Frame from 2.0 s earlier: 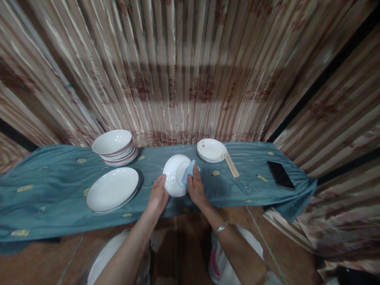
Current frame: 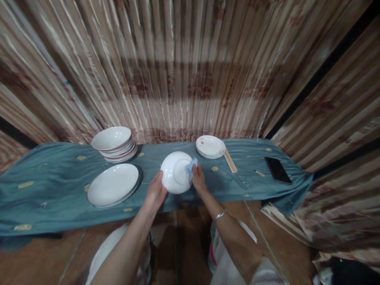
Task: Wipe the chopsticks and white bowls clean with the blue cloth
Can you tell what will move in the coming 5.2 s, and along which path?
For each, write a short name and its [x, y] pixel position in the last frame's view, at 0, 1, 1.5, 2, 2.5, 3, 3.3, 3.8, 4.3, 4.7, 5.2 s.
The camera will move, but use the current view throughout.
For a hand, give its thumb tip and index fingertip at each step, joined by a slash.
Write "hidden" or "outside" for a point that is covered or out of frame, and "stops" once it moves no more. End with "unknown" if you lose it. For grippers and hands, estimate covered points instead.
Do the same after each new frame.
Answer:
white bowl: [177, 173] [171, 171] [168, 170] [170, 170] [167, 173] [169, 173] [172, 174] [171, 173] [179, 167] [176, 175] [180, 174]
blue cloth: [191, 167] [179, 181] [175, 180] [166, 169] [175, 181] [172, 183] [177, 170] [181, 176] [170, 176] [176, 162] [192, 160]
left hand: [164, 170]/[166, 170] [159, 169]/[162, 166] [157, 170]/[161, 166] [158, 171]/[163, 169] [157, 173]/[158, 170] [161, 172]/[161, 170] [167, 176]/[169, 172] [166, 173]/[166, 172] [172, 177]/[172, 171] [175, 178]/[178, 175] [175, 180]/[177, 175]
right hand: [194, 165]/[193, 161] [179, 186]/[184, 173] [174, 187]/[175, 171] [163, 180]/[163, 165] [174, 192]/[172, 177] [172, 192]/[170, 176] [176, 176]/[177, 161] [182, 179]/[182, 170] [171, 184]/[168, 168] [179, 164]/[177, 152] [193, 157]/[189, 153]

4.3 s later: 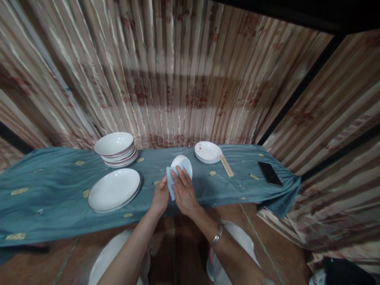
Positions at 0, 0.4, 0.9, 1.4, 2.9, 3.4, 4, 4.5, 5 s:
white bowl: [182, 170] [178, 178] [182, 177] [180, 180] [178, 179] [172, 176] [166, 174] [167, 174] [169, 171]
blue cloth: [173, 179] [179, 165] [192, 165] [184, 161] [188, 169] [187, 174] [172, 198] [169, 198] [171, 177]
left hand: [175, 180]/[174, 175] [178, 180]/[180, 178] [178, 182]/[179, 178] [180, 195]/[181, 179] [174, 179]/[174, 174] [164, 175]/[164, 171] [161, 173]/[160, 167] [161, 173]/[161, 169] [162, 173]/[165, 172]
right hand: [174, 186]/[171, 171] [182, 167]/[179, 156] [194, 162]/[189, 158] [181, 165]/[181, 156] [190, 162]/[187, 166] [187, 171]/[185, 171] [172, 191]/[171, 185] [172, 191]/[168, 182] [168, 189]/[171, 173]

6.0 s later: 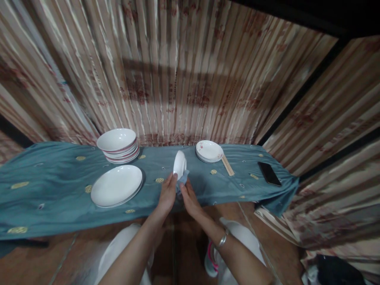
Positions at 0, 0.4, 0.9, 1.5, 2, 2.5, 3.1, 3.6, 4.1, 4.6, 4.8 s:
white bowl: [180, 167] [184, 173] [181, 175] [184, 172] [185, 180] [186, 180] [187, 179] [187, 180] [188, 180] [185, 181] [181, 176]
blue cloth: [183, 180] [198, 177] [198, 185] [206, 178] [192, 182] [191, 172] [181, 191] [196, 180] [181, 168] [189, 168] [195, 175]
left hand: [180, 175]/[183, 174] [190, 185]/[196, 180] [188, 188]/[189, 176] [172, 182]/[172, 179] [176, 185]/[174, 182] [177, 186]/[171, 175] [175, 185]/[171, 176] [179, 185]/[173, 175] [179, 186]/[173, 175] [176, 186]/[170, 174] [172, 184]/[165, 171]
right hand: [181, 182]/[182, 174] [188, 177]/[187, 175] [195, 176]/[192, 177] [202, 172]/[202, 177] [189, 187]/[191, 182] [193, 173]/[190, 171] [181, 189]/[176, 191] [200, 183]/[197, 183] [182, 174]/[181, 164] [193, 171]/[192, 163] [198, 176]/[198, 174]

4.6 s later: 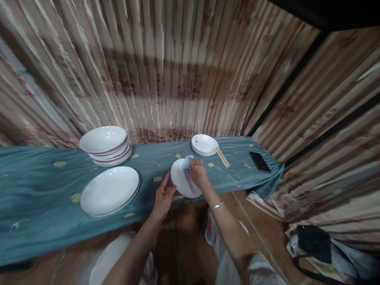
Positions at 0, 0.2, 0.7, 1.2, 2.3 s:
white bowl: [186, 178] [181, 173] [165, 165] [164, 161] [184, 153]
blue cloth: [187, 164] [193, 170] [177, 192] [174, 188] [197, 170]
left hand: [177, 184]/[169, 172] [173, 182]/[163, 169] [158, 178]/[146, 166] [158, 179]/[144, 168] [176, 163]/[169, 163]
right hand: [192, 166]/[189, 159] [197, 171]/[196, 169] [176, 182]/[176, 186] [173, 178]/[173, 182] [198, 162]/[194, 168]

